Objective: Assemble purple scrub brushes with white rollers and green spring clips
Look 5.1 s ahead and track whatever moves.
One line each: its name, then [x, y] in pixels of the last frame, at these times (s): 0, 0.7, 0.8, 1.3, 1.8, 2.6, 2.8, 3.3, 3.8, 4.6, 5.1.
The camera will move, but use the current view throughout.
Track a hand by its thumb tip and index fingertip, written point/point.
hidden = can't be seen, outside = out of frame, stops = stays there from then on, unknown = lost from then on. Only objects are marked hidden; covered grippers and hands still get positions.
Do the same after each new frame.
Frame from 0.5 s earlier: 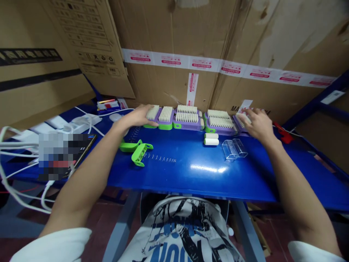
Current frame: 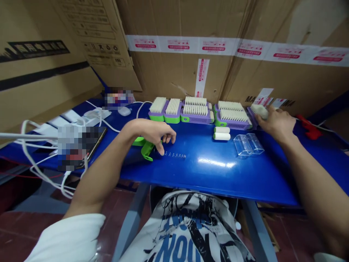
purple scrub brush: [258, 114] [276, 101] [266, 106] [247, 116] [257, 112] [227, 128] [227, 129] [216, 134] [214, 142] [205, 128] [200, 133]
white roller: [222, 136] [222, 136] [222, 136] [222, 136] [222, 136] hidden hidden hidden hidden hidden [243, 111]
green spring clip: [148, 149] [179, 144] [181, 133] [190, 126] [190, 126] [192, 131] [192, 130] [189, 132] hidden hidden hidden
left hand: [165, 155]/[172, 146] [184, 153]/[192, 129] [187, 141]/[191, 125] [197, 134]/[201, 122] [196, 133]/[200, 122] [199, 144]/[206, 110] [198, 143]/[203, 114] [203, 148]/[204, 119] [213, 163]/[212, 126] [210, 149]/[207, 112] [210, 139]/[211, 114]
right hand: [256, 116]/[266, 109] [285, 95]/[292, 95] [274, 97]/[279, 97] [255, 107]/[259, 101] [263, 104]/[268, 99] [231, 122]/[235, 118] [232, 124]/[236, 120] [220, 129]/[224, 126] [223, 126]/[218, 133] [225, 137]/[218, 134] [240, 116]/[239, 103]

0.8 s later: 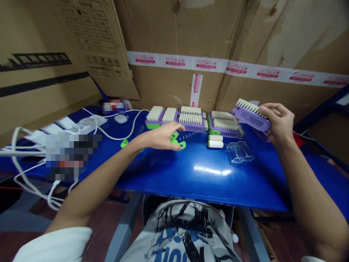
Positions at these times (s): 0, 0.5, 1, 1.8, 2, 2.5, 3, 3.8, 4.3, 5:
purple scrub brush: [252, 116] [235, 125] [243, 122] [216, 137] [216, 138] [207, 142] [205, 150] [198, 137] [192, 142] [192, 146]
white roller: [216, 144] [216, 144] [216, 144] hidden hidden hidden hidden hidden [231, 121] [203, 126]
green spring clip: [177, 140] [185, 133] [185, 133] [187, 139] [187, 137] [184, 139] hidden hidden hidden hidden
left hand: [181, 148]/[186, 132] [191, 141]/[195, 130] [190, 141]/[194, 130] [192, 151]/[199, 120] [191, 150]/[197, 123] [197, 155]/[198, 127] [206, 169]/[205, 134] [204, 156]/[200, 121] [203, 147]/[204, 123] [199, 136]/[196, 126]
right hand: [258, 108]/[263, 108] [242, 118]/[245, 112] [248, 115]/[253, 110] [221, 131]/[225, 127] [222, 133]/[226, 129] [212, 137]/[216, 134] [214, 135]/[210, 140] [218, 144]/[212, 141] [229, 125]/[228, 114] [205, 126]/[198, 124]

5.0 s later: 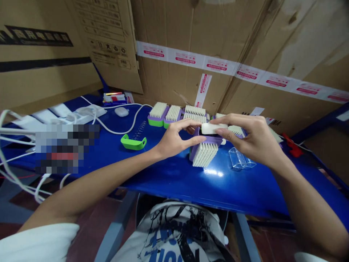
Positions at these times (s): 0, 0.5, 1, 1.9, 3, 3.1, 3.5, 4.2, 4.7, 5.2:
purple scrub brush: [205, 150] [204, 149] [202, 151] [192, 153] [198, 147] [198, 145] [201, 148] [204, 151] [236, 122] [260, 128]
white roller: [213, 129] [209, 128] [206, 130] [197, 128] [203, 124] [203, 122] [206, 127] [212, 131] [259, 113] [275, 128]
clear plastic cover: [237, 159] [237, 159] [237, 159] [237, 159] [237, 159] [237, 159] [226, 158] [211, 133] [262, 112] [277, 128]
left hand: [206, 139]/[204, 129] [206, 140]/[202, 128] [205, 140]/[204, 127] [203, 135]/[212, 122] [202, 136]/[205, 119] [201, 130]/[201, 124] [202, 137]/[201, 132] [203, 147]/[201, 111] [194, 125]/[195, 113] [164, 110]/[161, 104]
right hand: [216, 130]/[208, 127] [210, 130]/[205, 121] [208, 128]/[205, 122] [195, 141]/[211, 129] [205, 132]/[211, 119] [221, 122]/[218, 124] [227, 163]/[228, 153] [215, 136]/[203, 125] [251, 122]/[260, 112] [263, 130]/[280, 123]

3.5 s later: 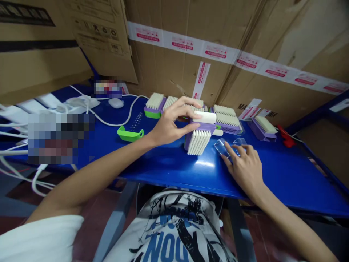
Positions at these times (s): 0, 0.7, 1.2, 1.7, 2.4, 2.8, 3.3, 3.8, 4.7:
purple scrub brush: [199, 138] [199, 140] [241, 111] [259, 119] [253, 123] stops
purple scrub brush: [264, 128] [264, 128] [264, 128] [264, 128] [264, 128] [264, 128] [264, 128] [266, 125] [297, 106]
white roller: [204, 117] [205, 118] [273, 99] [275, 118] [256, 135] stops
green spring clip: [130, 135] [130, 135] [130, 135] [130, 135] [130, 135] [130, 135] [130, 135] [130, 135] [175, 149]
clear plastic cover: [222, 148] [208, 121] [266, 101] [275, 119] [256, 136] stops
left hand: [200, 127]/[200, 122] [202, 137]/[200, 100] [192, 116]/[193, 103] [161, 101]/[157, 94] [161, 117]/[157, 97] [161, 117]/[160, 96] [162, 116]/[157, 92] [142, 127]/[127, 120] [171, 160]/[170, 148]
right hand: [224, 153]/[225, 144] [214, 125]/[201, 114] [249, 112]/[258, 102] [259, 121]/[276, 114] [257, 129]/[257, 134] [248, 130]/[252, 129] [249, 127]/[255, 119] [257, 129]/[275, 123] [244, 117]/[257, 99]

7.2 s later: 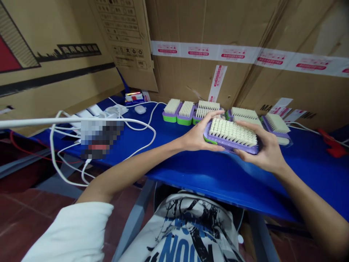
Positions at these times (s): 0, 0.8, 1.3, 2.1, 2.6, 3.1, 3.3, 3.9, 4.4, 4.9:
purple scrub brush: [232, 136] [218, 132] [220, 139] [217, 146] stops
white roller: hidden [233, 136] [258, 117] [229, 121] [224, 122] [220, 122] [219, 124] [219, 126] [224, 127] [224, 124]
green spring clip: [209, 139] [216, 151] [222, 155] hidden hidden hidden hidden hidden hidden hidden
clear plastic cover: [268, 155] [268, 155] [268, 155] [268, 155] [268, 155] [268, 155] [268, 155] [268, 155] [263, 144] [225, 125]
left hand: [222, 152]/[225, 112] [223, 143]/[224, 116] [226, 143]/[225, 122] [223, 131]/[221, 117] [223, 131]/[219, 124] [221, 130]/[235, 112] [222, 127]/[235, 118] [222, 129]/[227, 119] [223, 139]/[230, 121] [222, 142]/[221, 101]
right hand: [232, 148]/[234, 121] [236, 140]/[231, 134] [253, 122]/[256, 111] [227, 122]/[223, 119] [219, 124]/[223, 120] [219, 134]/[232, 111] [220, 136]/[237, 121] [226, 135]/[233, 118] [262, 150]/[260, 137] [226, 132]/[217, 115]

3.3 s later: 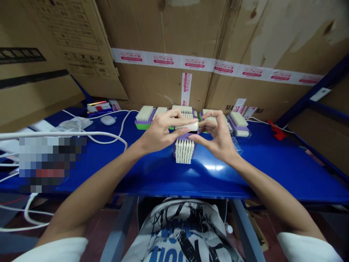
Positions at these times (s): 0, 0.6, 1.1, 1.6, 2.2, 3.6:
purple scrub brush: [184, 148] [186, 148] [189, 147] [188, 147] [283, 99] [250, 120]
white roller: [187, 127] [188, 128] [191, 129] [192, 126] [314, 96] hidden
clear plastic cover: [237, 146] [237, 146] [228, 138] [190, 127] [315, 96] hidden
left hand: [190, 129]/[199, 120] [190, 131]/[194, 121] [192, 140]/[195, 123] [192, 142]/[187, 105] [176, 81]/[172, 74] [154, 132]/[149, 108]
right hand: [188, 138]/[202, 122] [192, 136]/[199, 120] [228, 143]/[226, 133] [194, 133]/[185, 118] [293, 110]/[313, 88] [243, 114]/[248, 113]

